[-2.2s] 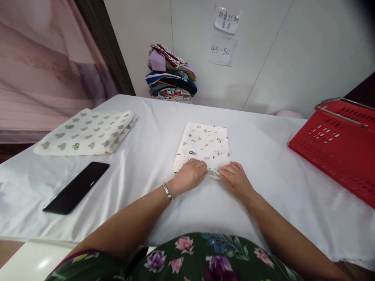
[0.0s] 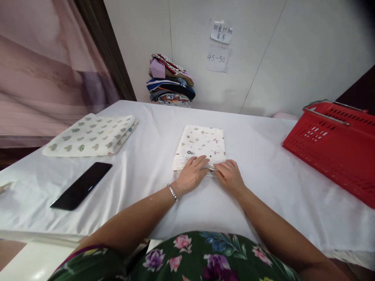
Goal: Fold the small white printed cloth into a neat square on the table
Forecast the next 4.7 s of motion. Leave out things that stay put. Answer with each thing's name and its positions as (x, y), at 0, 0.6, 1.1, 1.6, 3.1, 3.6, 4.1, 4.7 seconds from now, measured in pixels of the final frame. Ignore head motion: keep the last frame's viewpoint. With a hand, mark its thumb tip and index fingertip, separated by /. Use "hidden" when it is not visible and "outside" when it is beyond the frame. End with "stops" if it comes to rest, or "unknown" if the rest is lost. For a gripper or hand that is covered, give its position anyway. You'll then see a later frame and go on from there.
left hand: (206, 172)/(207, 173) (203, 171)/(207, 172) (200, 174)/(204, 173) (171, 169)/(178, 166) (172, 170)/(176, 166) (172, 166)/(173, 167) (172, 167)/(176, 165) (178, 170)/(181, 164)
right hand: (217, 170)/(213, 168) (213, 176)/(209, 170) (217, 174)/(210, 173) (215, 176)/(209, 175) (212, 180)/(207, 173) (213, 180)/(208, 174) (213, 178)/(209, 171) (198, 172)/(195, 170)

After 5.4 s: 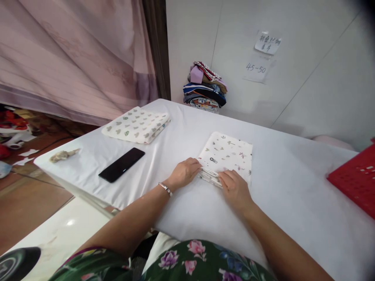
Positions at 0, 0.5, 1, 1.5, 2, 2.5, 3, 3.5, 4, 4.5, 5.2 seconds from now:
small white printed cloth: (227, 158) (226, 157) (225, 156) (226, 161) (224, 163) (225, 164) (240, 157) (249, 156) (257, 153) stops
left hand: (200, 169)/(203, 169) (199, 170)/(203, 168) (210, 183)/(218, 175) (210, 179)/(217, 177) (210, 178)/(215, 179) (211, 177)/(214, 179) (216, 155)/(218, 158) (223, 151)/(229, 150) (234, 164)/(232, 167) (234, 169)/(232, 173) (236, 171)/(234, 173)
right hand: (222, 179)/(217, 177) (220, 183)/(214, 178) (220, 183)/(215, 180) (214, 160)/(208, 156) (207, 156)/(206, 146) (225, 142)/(227, 136) (254, 145)/(260, 148) (267, 151)/(270, 149) (241, 168)/(239, 169) (243, 167)/(240, 171) (241, 171)/(239, 170)

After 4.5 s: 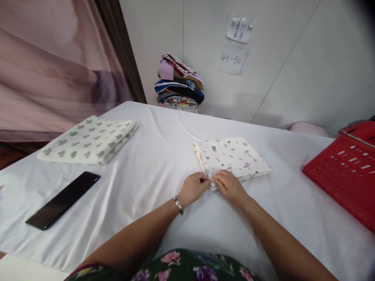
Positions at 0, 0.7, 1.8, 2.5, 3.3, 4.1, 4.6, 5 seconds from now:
right hand: (217, 180)/(215, 184) (216, 183)/(214, 182) (216, 185)/(214, 185) (218, 181)/(216, 185) (218, 185)/(215, 186) (217, 184)/(215, 185) (216, 187)/(215, 187) (217, 189)/(216, 189)

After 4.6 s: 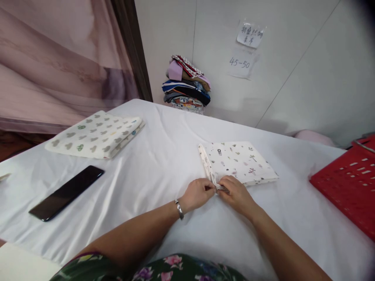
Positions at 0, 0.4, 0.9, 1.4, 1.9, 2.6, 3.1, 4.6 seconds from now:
left hand: (213, 190)/(215, 193) (210, 183)/(212, 184) (211, 166)/(214, 160) (208, 155)/(212, 150) (200, 153)/(201, 142) (200, 146)/(205, 142) (197, 147)/(201, 145) (214, 166)/(218, 161)
right hand: (221, 190)/(220, 190) (221, 192)/(220, 193) (220, 192)/(214, 192) (221, 194)/(216, 196) (214, 194)/(214, 192) (215, 194)/(214, 192) (216, 194)/(212, 192) (215, 193)/(210, 190)

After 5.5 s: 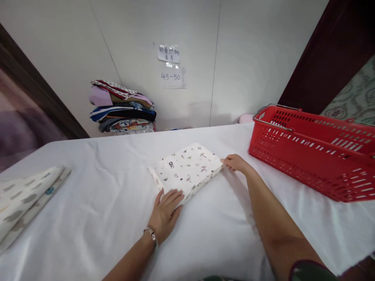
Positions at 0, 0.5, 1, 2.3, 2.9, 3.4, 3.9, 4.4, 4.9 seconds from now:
small white printed cloth: (187, 170) (187, 170) (187, 170) (186, 171) (186, 171) (183, 173) (185, 173) (185, 175) (183, 179)
left hand: (179, 207)/(185, 197) (178, 206)/(185, 197) (179, 206)/(185, 198) (181, 204)/(184, 197) (180, 206)/(185, 197) (179, 209)/(186, 198) (180, 211)/(186, 200) (183, 213)/(185, 203) (158, 193)/(161, 191)
right hand: (221, 161)/(225, 165) (221, 162)/(224, 165) (219, 163)/(223, 166) (215, 173)/(212, 172) (214, 176)/(215, 180) (206, 174)/(206, 182) (204, 177)/(207, 182) (200, 181)/(204, 187) (183, 196)/(186, 202)

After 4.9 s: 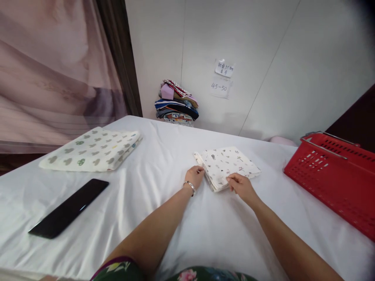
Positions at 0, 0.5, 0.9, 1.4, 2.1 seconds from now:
right hand: (227, 178)/(228, 184) (209, 179)/(208, 174) (213, 173)/(211, 173) (212, 176)/(210, 174) (220, 172)/(217, 169)

